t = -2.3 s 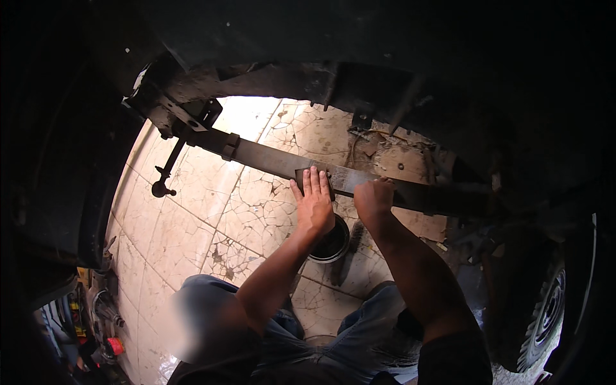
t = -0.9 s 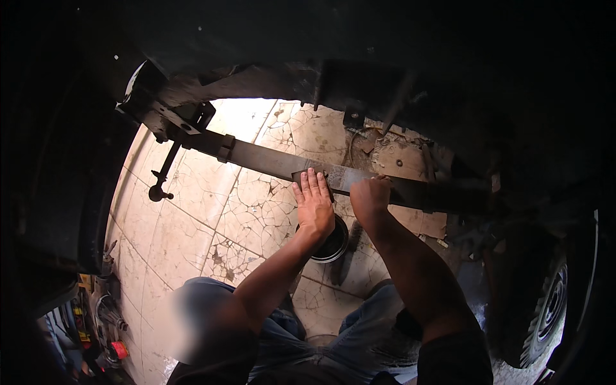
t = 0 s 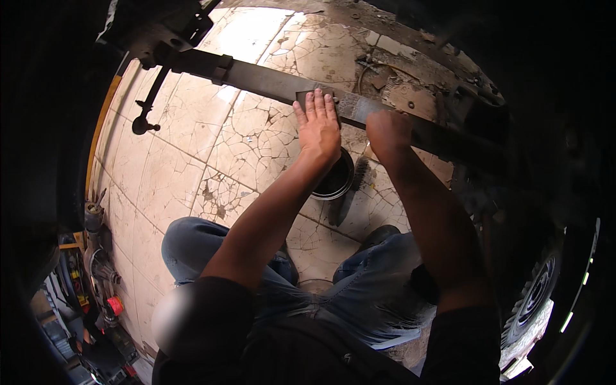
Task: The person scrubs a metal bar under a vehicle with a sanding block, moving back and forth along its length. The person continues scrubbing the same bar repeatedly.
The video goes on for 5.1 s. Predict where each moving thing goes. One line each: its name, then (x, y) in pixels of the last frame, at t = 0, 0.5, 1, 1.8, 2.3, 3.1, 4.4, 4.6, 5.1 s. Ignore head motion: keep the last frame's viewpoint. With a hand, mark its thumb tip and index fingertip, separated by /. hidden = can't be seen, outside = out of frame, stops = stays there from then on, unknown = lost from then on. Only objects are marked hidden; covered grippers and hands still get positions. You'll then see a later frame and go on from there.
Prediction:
dark brown sandpaper pad: (315, 104) (317, 110) (315, 108) (315, 97) (315, 101) (301, 119) (307, 94) (356, 68) (349, 93)
left hand: (330, 131)/(324, 93) (329, 135)/(324, 97) (324, 135)/(323, 96) (325, 124)/(323, 89) (326, 123)/(324, 92) (310, 134)/(310, 110) (286, 104)/(285, 82) (276, 121)/(270, 92) (266, 148)/(260, 126)
right hand: (379, 127)/(379, 130) (377, 128)/(377, 129) (380, 126)/(380, 127) (377, 129)/(380, 128) (378, 130)/(379, 128) (377, 123)/(377, 126) (331, 103)/(329, 97) (364, 83)/(361, 70) (365, 110)/(351, 89)

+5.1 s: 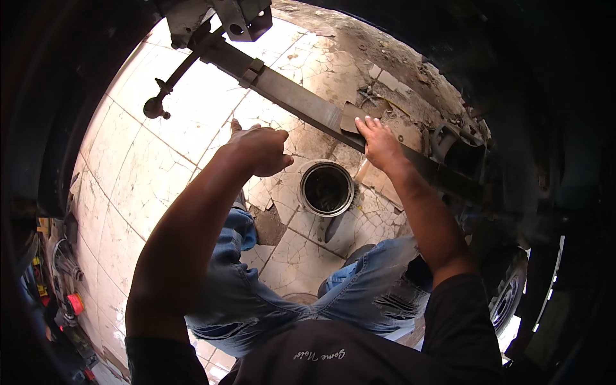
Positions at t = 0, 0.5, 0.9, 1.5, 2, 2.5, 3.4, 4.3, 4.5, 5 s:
right hand: (369, 139)/(359, 118) (361, 140)/(353, 115) (358, 143)/(353, 116) (350, 146)/(349, 116) (349, 151)/(348, 118) (346, 149)/(349, 115) (347, 157)/(347, 122) (350, 154)/(347, 119) (349, 152)/(345, 118) (352, 149)/(347, 115)

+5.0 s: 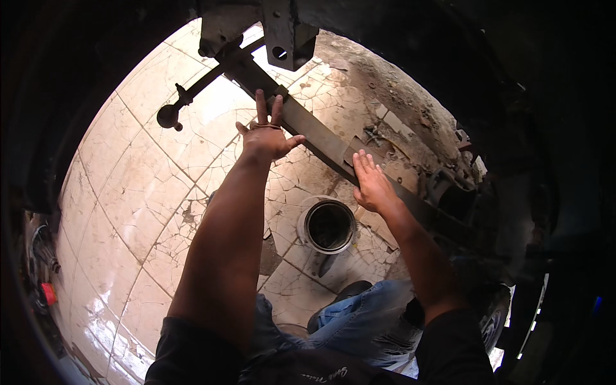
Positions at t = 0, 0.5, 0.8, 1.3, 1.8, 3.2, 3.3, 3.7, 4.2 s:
dark brown sandpaper pad: (363, 156) (360, 159) (361, 162) (368, 160) (361, 161) (385, 176) (382, 173) (365, 165) (365, 162)
right hand: (358, 190)/(357, 156) (357, 193)/(356, 159) (358, 195)/(358, 160) (360, 191)/(362, 157) (356, 197)/(358, 159) (369, 194)/(370, 161) (366, 189)/(368, 158) (358, 185)/(356, 154) (356, 182)/(357, 154)

